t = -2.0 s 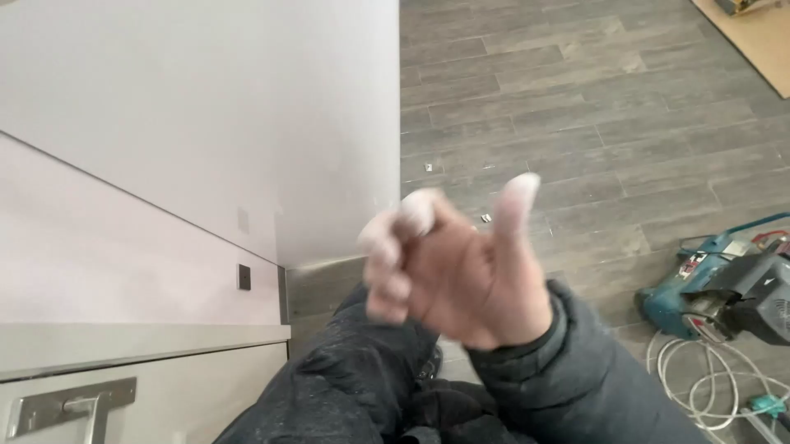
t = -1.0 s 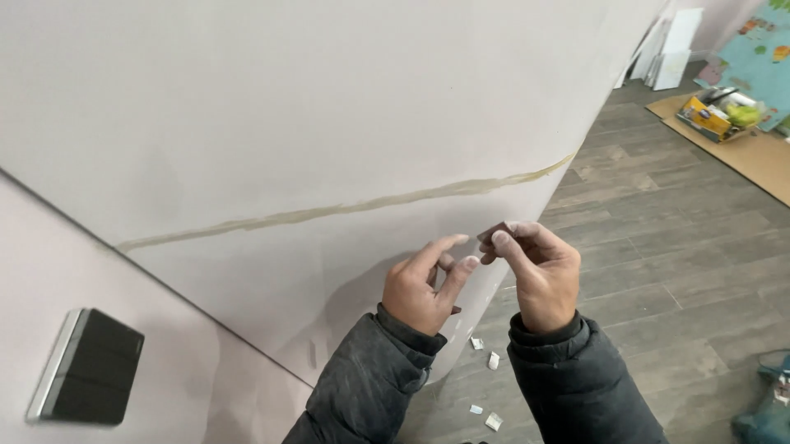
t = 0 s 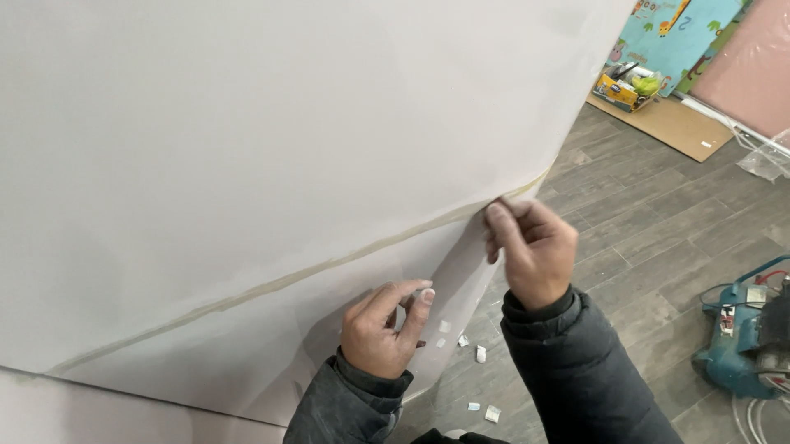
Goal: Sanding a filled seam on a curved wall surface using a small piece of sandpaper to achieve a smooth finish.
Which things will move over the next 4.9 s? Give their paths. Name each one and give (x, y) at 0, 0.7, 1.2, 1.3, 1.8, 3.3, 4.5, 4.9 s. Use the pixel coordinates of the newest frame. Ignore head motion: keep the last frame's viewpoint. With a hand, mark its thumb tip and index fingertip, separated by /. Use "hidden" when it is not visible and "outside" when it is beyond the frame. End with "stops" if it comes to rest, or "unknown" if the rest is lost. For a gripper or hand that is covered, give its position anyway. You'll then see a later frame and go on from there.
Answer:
small folded brown sandpaper: (495, 205) (487, 211) (489, 212) (524, 192) (517, 190) (502, 196) (516, 193) (487, 205)
spare dark red sandpaper piece: (421, 343) (420, 345) (411, 351) (410, 352) (418, 354) (414, 355) (422, 360) (423, 355)
right hand: (505, 199)/(500, 214) (493, 207)/(495, 219) (497, 205)/(498, 227) (511, 196)/(510, 219) (508, 193)/(508, 218) (493, 202)/(486, 224) (496, 203)/(487, 218) (494, 202)/(486, 225)

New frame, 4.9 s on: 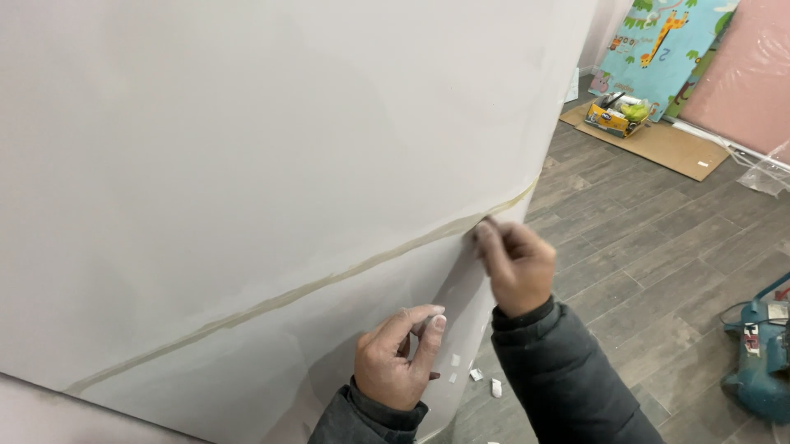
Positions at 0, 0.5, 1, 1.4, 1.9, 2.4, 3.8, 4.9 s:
small folded brown sandpaper: (485, 223) (487, 221) (482, 226) (505, 205) (511, 202) (516, 200) (481, 228) (501, 209)
spare dark red sandpaper piece: (433, 375) (429, 371) (429, 372) (428, 367) (438, 345) (420, 362) stops
left hand: (438, 323)/(439, 314) (433, 316)/(434, 308) (432, 316)/(432, 310) (433, 308)/(432, 303) (446, 294)/(448, 287) (426, 304)/(422, 298) (427, 310)/(427, 303) (429, 310)/(429, 301)
right hand: (492, 220)/(486, 244) (496, 218)/(490, 241) (490, 222)/(486, 243) (494, 209)/(491, 231) (502, 193)/(496, 214) (506, 203)/(500, 226) (489, 222)/(485, 237) (502, 208)/(499, 232)

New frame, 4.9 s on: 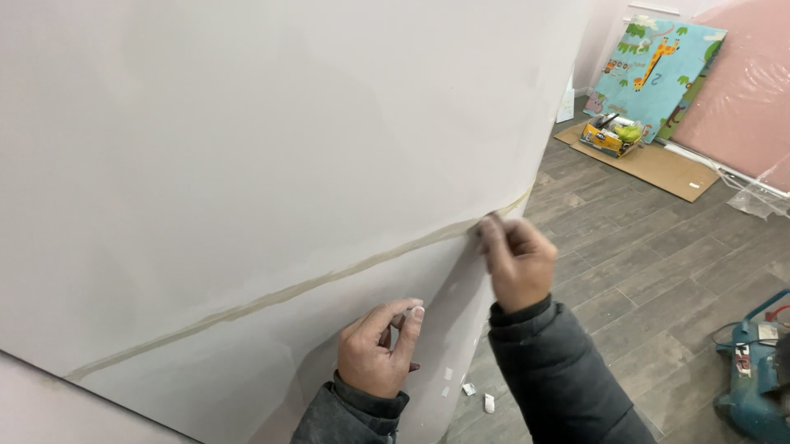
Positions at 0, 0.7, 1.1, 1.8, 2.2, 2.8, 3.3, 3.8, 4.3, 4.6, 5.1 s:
small folded brown sandpaper: (490, 221) (483, 229) (494, 227) (524, 196) (505, 196) (494, 178) (482, 165) (471, 143) (478, 157) (477, 157) (520, 151)
spare dark red sandpaper piece: (413, 366) (416, 369) (433, 391) hidden hidden hidden hidden hidden hidden hidden hidden
left hand: (419, 315)/(419, 306) (420, 316)/(419, 308) (442, 336)/(442, 327) (598, 255)/(585, 255) (587, 225)/(577, 223) (585, 186)/(576, 188) (574, 166)/(565, 171) (569, 150)/(557, 156) (562, 143)/(551, 147) (564, 151)/(552, 155) (562, 187)/(552, 195)
right hand: (492, 220)/(489, 243) (483, 228)/(480, 258) (491, 226)/(489, 255) (518, 205)/(519, 219) (508, 194)/(509, 210) (493, 176)/(501, 190) (483, 161)/(486, 174) (476, 147)/(478, 160) (483, 157)/(483, 170) (483, 157)/(482, 167) (518, 155)/(523, 151)

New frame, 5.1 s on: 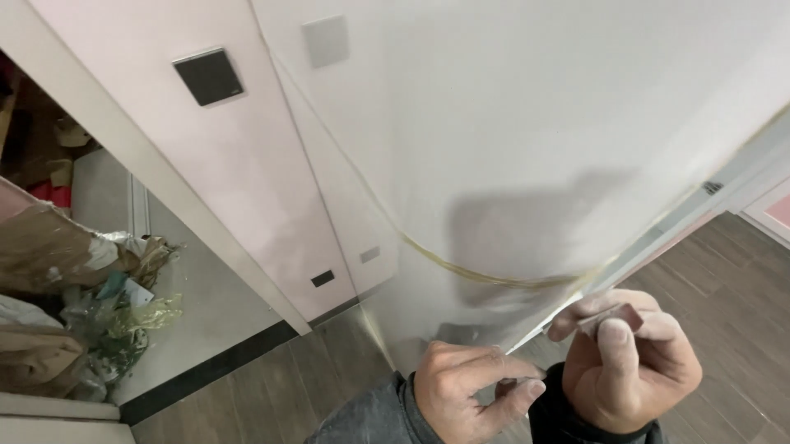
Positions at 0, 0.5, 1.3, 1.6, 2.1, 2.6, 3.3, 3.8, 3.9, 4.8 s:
small folded brown sandpaper: (614, 318) (423, 290) (357, 299) (379, 280) (392, 273) (367, 268) (433, 276) (436, 274) (420, 256) (403, 232)
spare dark red sandpaper piece: hidden (347, 345) (328, 316) (321, 305) (326, 273) (313, 267) (297, 262) (291, 261) (293, 259) (295, 251)
left hand: (538, 382)/(538, 379) (377, 304)/(386, 272) (355, 273)/(361, 280) (365, 282)/(379, 269) (369, 259)/(369, 250) (354, 257)/(353, 255) (336, 250)/(351, 235) (330, 246)/(345, 234) (330, 244)/(346, 233) (332, 228)/(349, 223)
right hand: (607, 319)/(614, 323) (424, 289)/(434, 289) (368, 305)/(375, 297) (384, 301)/(388, 290) (398, 291)/(418, 288) (374, 292)/(387, 289) (433, 279)/(428, 294) (435, 278)/(423, 289) (432, 274)/(420, 283) (406, 239)/(397, 256)

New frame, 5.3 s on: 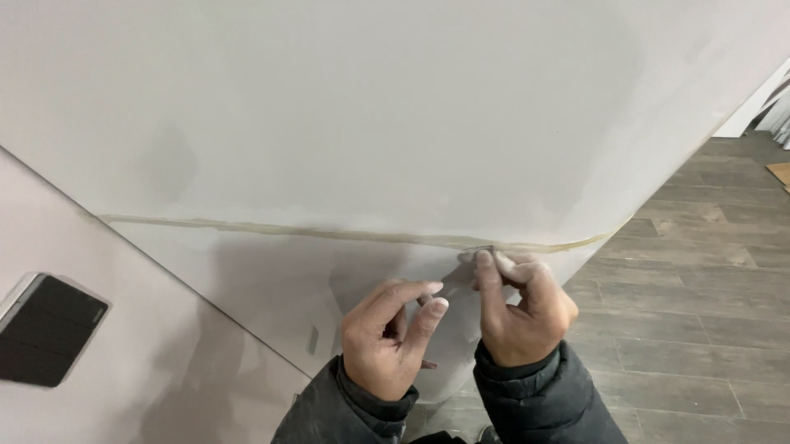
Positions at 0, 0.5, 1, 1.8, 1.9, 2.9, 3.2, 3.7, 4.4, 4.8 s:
small folded brown sandpaper: (478, 253) (484, 251) (478, 251) (503, 248) (482, 253) (521, 245) (502, 248) (512, 240) (470, 246) (474, 240)
left hand: (439, 309)/(439, 287) (435, 307)/(433, 284) (434, 306)/(433, 291) (415, 308)/(413, 291) (415, 307)/(413, 287) (425, 309)/(425, 287) (430, 308)/(431, 288) (428, 306)/(429, 287) (422, 306)/(425, 289) (416, 309)/(415, 286)
right hand: (497, 255)/(508, 271) (505, 253)/(514, 276) (500, 252)/(509, 269) (511, 251)/(516, 272) (501, 251)/(510, 266) (531, 246)/(538, 277) (500, 250)/(507, 266) (508, 243)/(520, 262) (485, 249)/(497, 265) (480, 245)/(492, 269)

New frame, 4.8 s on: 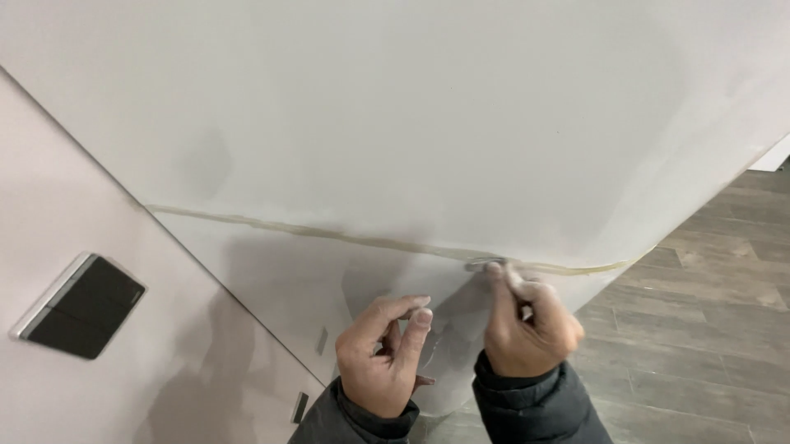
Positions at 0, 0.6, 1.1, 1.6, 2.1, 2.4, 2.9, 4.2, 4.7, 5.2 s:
small folded brown sandpaper: (488, 261) (482, 274) (476, 265) (507, 265) (544, 270) (517, 268) (523, 268) (547, 275) (575, 270) (573, 272)
spare dark red sandpaper piece: (425, 380) (392, 383) (348, 382) (367, 396) (362, 396) (360, 394) (358, 386) (484, 399) (537, 402) (628, 364)
left hand: (426, 324)/(427, 301) (406, 315)/(413, 304) (374, 320)/(385, 311) (402, 340)/(416, 333) (400, 340)/(414, 333) (395, 336)/(409, 331) (394, 326)/(407, 324) (473, 330)/(466, 310) (519, 331)/(511, 313) (600, 301)/(587, 285)
right hand: (494, 267)/(503, 291) (505, 274)/(509, 306) (500, 271)/(496, 295) (517, 272)/(511, 304) (542, 278)/(532, 303) (536, 278)/(531, 304) (538, 278)/(532, 304) (548, 275)/(559, 303) (574, 272)/(591, 290) (587, 269)/(612, 285)

